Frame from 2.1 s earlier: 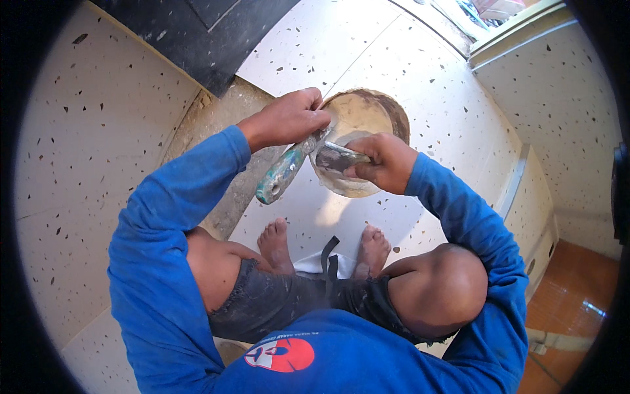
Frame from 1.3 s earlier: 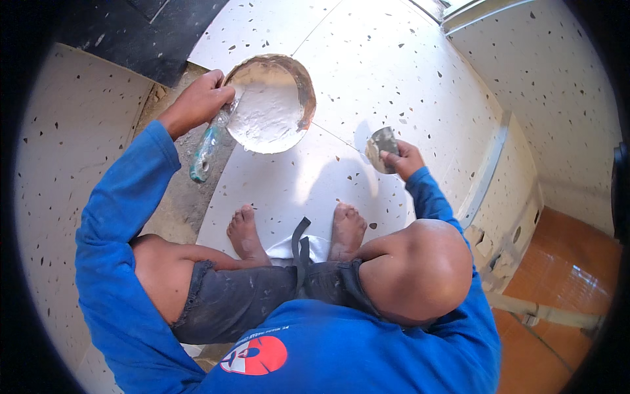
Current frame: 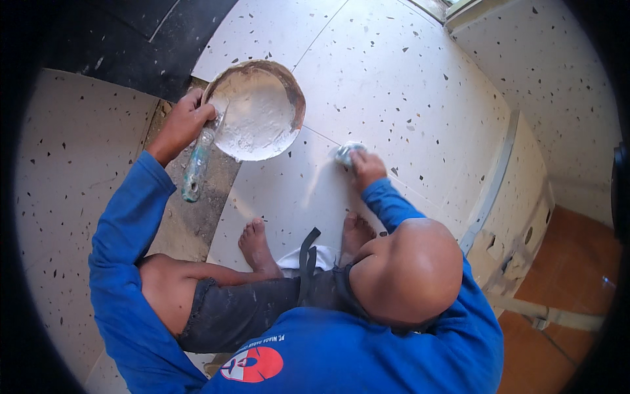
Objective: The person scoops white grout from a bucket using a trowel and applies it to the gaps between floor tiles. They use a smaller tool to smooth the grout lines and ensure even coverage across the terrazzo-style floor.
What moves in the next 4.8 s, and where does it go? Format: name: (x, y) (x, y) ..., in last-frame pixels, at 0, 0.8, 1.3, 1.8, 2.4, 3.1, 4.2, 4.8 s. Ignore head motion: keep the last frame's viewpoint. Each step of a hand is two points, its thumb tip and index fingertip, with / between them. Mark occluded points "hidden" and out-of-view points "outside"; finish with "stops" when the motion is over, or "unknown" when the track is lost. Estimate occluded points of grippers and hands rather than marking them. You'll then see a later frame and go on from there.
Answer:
small white grout bucket: (253, 110) (259, 105) (248, 94) (236, 97) (225, 106) (213, 112) (237, 94) (214, 109)
teal-handled trowel: (201, 158) (203, 152) (196, 148) (189, 151) (184, 159) (181, 166) (193, 145) (193, 146)
flat grey grout spreader: (348, 155) (411, 191) (337, 143) (323, 155) (311, 138) (292, 142) (396, 184) (341, 123)
left hand: (212, 109)/(212, 108) (215, 101)/(211, 103) (201, 99)/(205, 98) (193, 104)/(196, 102) (184, 118)/(187, 114) (176, 119)/(176, 118) (194, 96)/(191, 102) (185, 113)/(185, 117)
right hand: (354, 176)/(347, 157) (421, 193)/(408, 189) (344, 156)/(342, 143) (334, 159)/(330, 150) (324, 147)/(321, 137) (306, 147)/(298, 137) (407, 190)/(392, 186) (342, 136)/(341, 128)

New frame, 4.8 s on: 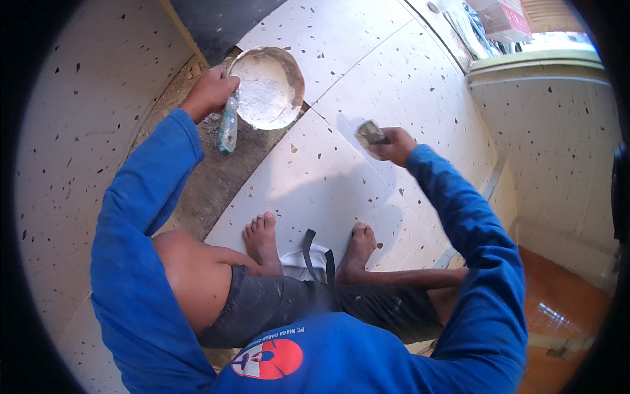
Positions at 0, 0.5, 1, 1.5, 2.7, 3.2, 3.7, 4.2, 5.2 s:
small white grout bucket: (266, 88) (260, 83) (266, 79) (260, 81) (294, 88) (279, 85) (253, 89) (242, 91) (262, 91)
teal-handled trowel: (229, 118) (227, 118) (228, 118) (224, 119) (240, 116) (227, 117) (208, 126) (198, 131) (210, 122)
flat grey grout spreader: (371, 138) (307, 138) (316, 111) (304, 140) (388, 174) (415, 219) (332, 139) (303, 116) (376, 184)
left hand: (234, 82)/(229, 86) (230, 80)/(226, 84) (231, 78)/(225, 83) (229, 77)/(222, 82) (256, 75)/(251, 79) (243, 78)/(240, 81) (217, 89)/(215, 92) (206, 95)/(205, 96) (227, 88)/(228, 87)
right hand: (371, 150)/(368, 142) (320, 145)/(315, 135) (320, 128)/(318, 118) (314, 146)/(312, 138) (400, 176)/(388, 169) (424, 219)/(412, 214) (343, 147)/(338, 144) (318, 130)/(312, 127) (386, 191)/(377, 185)

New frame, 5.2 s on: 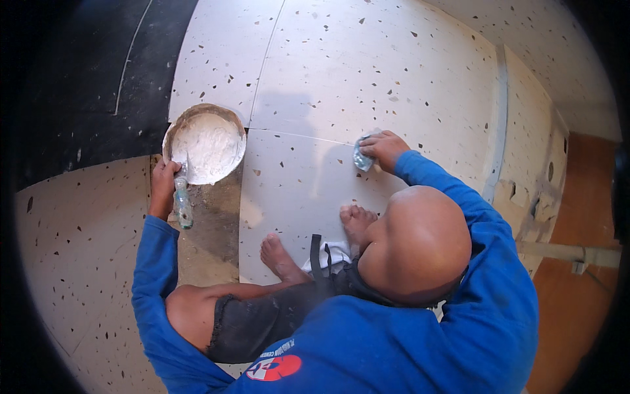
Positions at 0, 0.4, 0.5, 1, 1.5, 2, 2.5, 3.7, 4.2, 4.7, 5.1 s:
small white grout bucket: (205, 144) (206, 142) (205, 147) (202, 154) (209, 151) (216, 138) (207, 157) (321, 103) stops
teal-handled trowel: (182, 195) (179, 192) (177, 193) (173, 196) (178, 192) (180, 184) (179, 206) (308, 144) (301, 144) (309, 125) (321, 126)
flat grey grout spreader: (363, 154) (420, 170) (432, 174) (425, 178) (445, 176) (385, 161) (359, 147) (388, 128) (375, 106) (384, 103) (356, 95)
left hand: (176, 165)/(179, 160) (174, 163)/(176, 160) (172, 167)/(175, 166) (171, 171)/(174, 170) (175, 164)/(178, 164) (181, 152)/(185, 146) (175, 179)/(178, 179) (318, 134)/(298, 133) (310, 135)/(291, 130) (314, 121)/(299, 108) (330, 128)/(327, 128)
right hand: (377, 155)/(365, 154) (432, 176)/(419, 169) (445, 179)/(434, 173) (434, 188)/(429, 178) (449, 185)/(446, 173) (402, 172)/(400, 168) (366, 161)/(363, 154) (386, 132)/(383, 125) (375, 106)/(372, 102) (382, 100)/(378, 96) (362, 100)/(357, 97)

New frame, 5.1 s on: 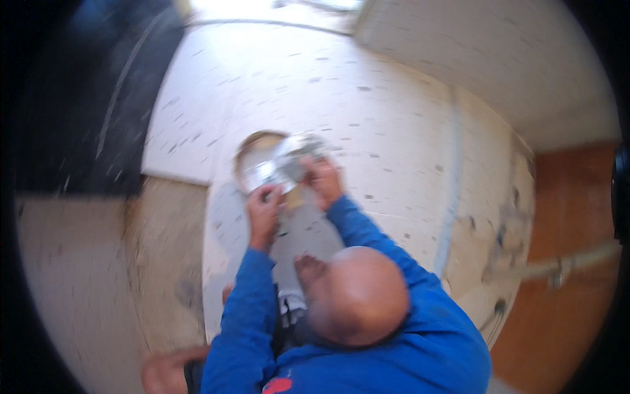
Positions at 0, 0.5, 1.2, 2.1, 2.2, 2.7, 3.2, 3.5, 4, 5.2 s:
small white grout bucket: (264, 162) (264, 162) (264, 162) (283, 158) (281, 160) (291, 165) (290, 169) (294, 170) (293, 172) (296, 167)
teal-handled trowel: (270, 185) (257, 196) (298, 170) (315, 186) (313, 187) (319, 189) (316, 198) (311, 203) (313, 199) (310, 179)
flat grey grout spreader: (299, 156) (260, 159) (206, 160) (228, 138) (227, 136) (247, 134) (245, 139) (251, 141) (248, 142) (249, 137)
left hand: (277, 188)/(276, 187) (242, 174)/(250, 175) (199, 171)/(196, 170) (265, 153)/(229, 144) (266, 150)/(230, 140) (269, 144)/(242, 136) (269, 155)/(247, 145) (273, 160)/(252, 146) (267, 163)/(247, 150) (267, 163)/(260, 149)
right hand: (304, 160)/(301, 157) (253, 199)/(255, 193) (301, 187)/(300, 174) (324, 205)/(320, 185) (325, 206)/(320, 187) (331, 205)/(327, 188) (320, 211)/(320, 196) (316, 209)/(316, 204) (321, 200)/(316, 199) (315, 208)/(306, 184)

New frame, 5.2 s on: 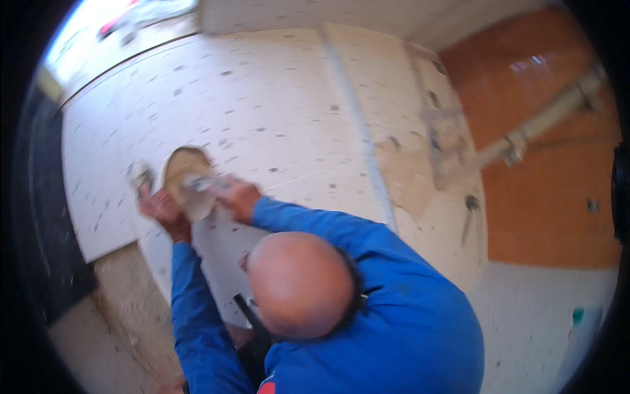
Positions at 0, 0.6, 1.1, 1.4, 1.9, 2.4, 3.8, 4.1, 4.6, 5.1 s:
small white grout bucket: (189, 182) (188, 186) (189, 187) (190, 185) (180, 182) (175, 186) stops
teal-handled trowel: (212, 185) (220, 215) (213, 180) (222, 187) (210, 194) (180, 177) (187, 178) (187, 179) (185, 183) (202, 176)
flat grey grout spreader: (141, 177) (138, 174) (142, 178) (143, 178) (128, 182) (129, 200) (146, 183) (150, 186) (151, 192) (160, 190)
left hand: (167, 193)/(156, 183) (160, 190)/(152, 183) (167, 192)/(148, 186) (170, 190)/(149, 185) (146, 183)/(129, 183) (117, 213)/(111, 207) (143, 199)/(132, 196) (154, 197)/(144, 192) (147, 203)/(138, 198) (144, 204)/(137, 195)
right hand: (230, 210)/(210, 192) (237, 225)/(212, 214) (235, 200)/(223, 185) (236, 200)/(231, 184) (227, 195)/(222, 188) (211, 181)/(203, 167) (216, 169)/(210, 169) (215, 169)/(211, 170) (218, 180)/(212, 171) (222, 183)/(211, 165)

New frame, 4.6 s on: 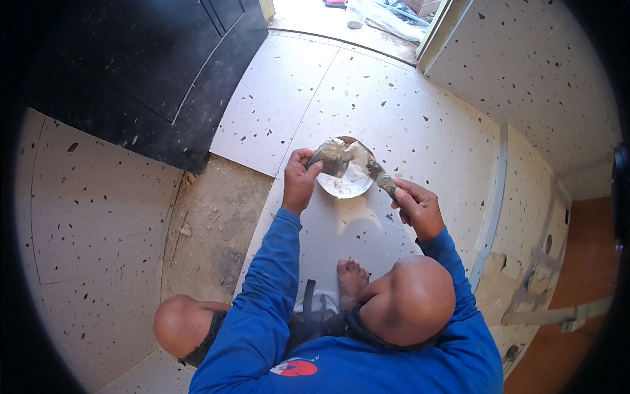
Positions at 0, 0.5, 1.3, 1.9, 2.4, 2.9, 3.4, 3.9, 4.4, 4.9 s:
teal-handled trowel: (381, 177) (392, 182) (312, 181) (312, 181) (312, 181) (312, 181) (312, 181) (312, 181) hidden hidden
flat grey grout spreader: (331, 159) (342, 164) (266, 118) (175, 142) (158, 202) (107, 211) (108, 158) (109, 44) (104, 40) (104, 36)
black door: (148, 74) (148, 74) (148, 74) (87, 33) hidden hidden hidden hidden hidden hidden
left hand: (321, 163)/(316, 154) (322, 162)/(320, 152) (250, 149)/(239, 142) (96, 140)/(101, 135) (140, 114)/(124, 118) (188, 115)/(170, 103) unknown
right hand: (397, 193)/(392, 183) (391, 197)/(394, 178) (299, 150)/(294, 139) (178, 128)/(182, 122) (151, 200)/(163, 171) (97, 190)/(110, 178) (113, 136)/(111, 134) (105, 48)/(110, 38) (111, 53)/(102, 40) (116, 43)/(103, 35)

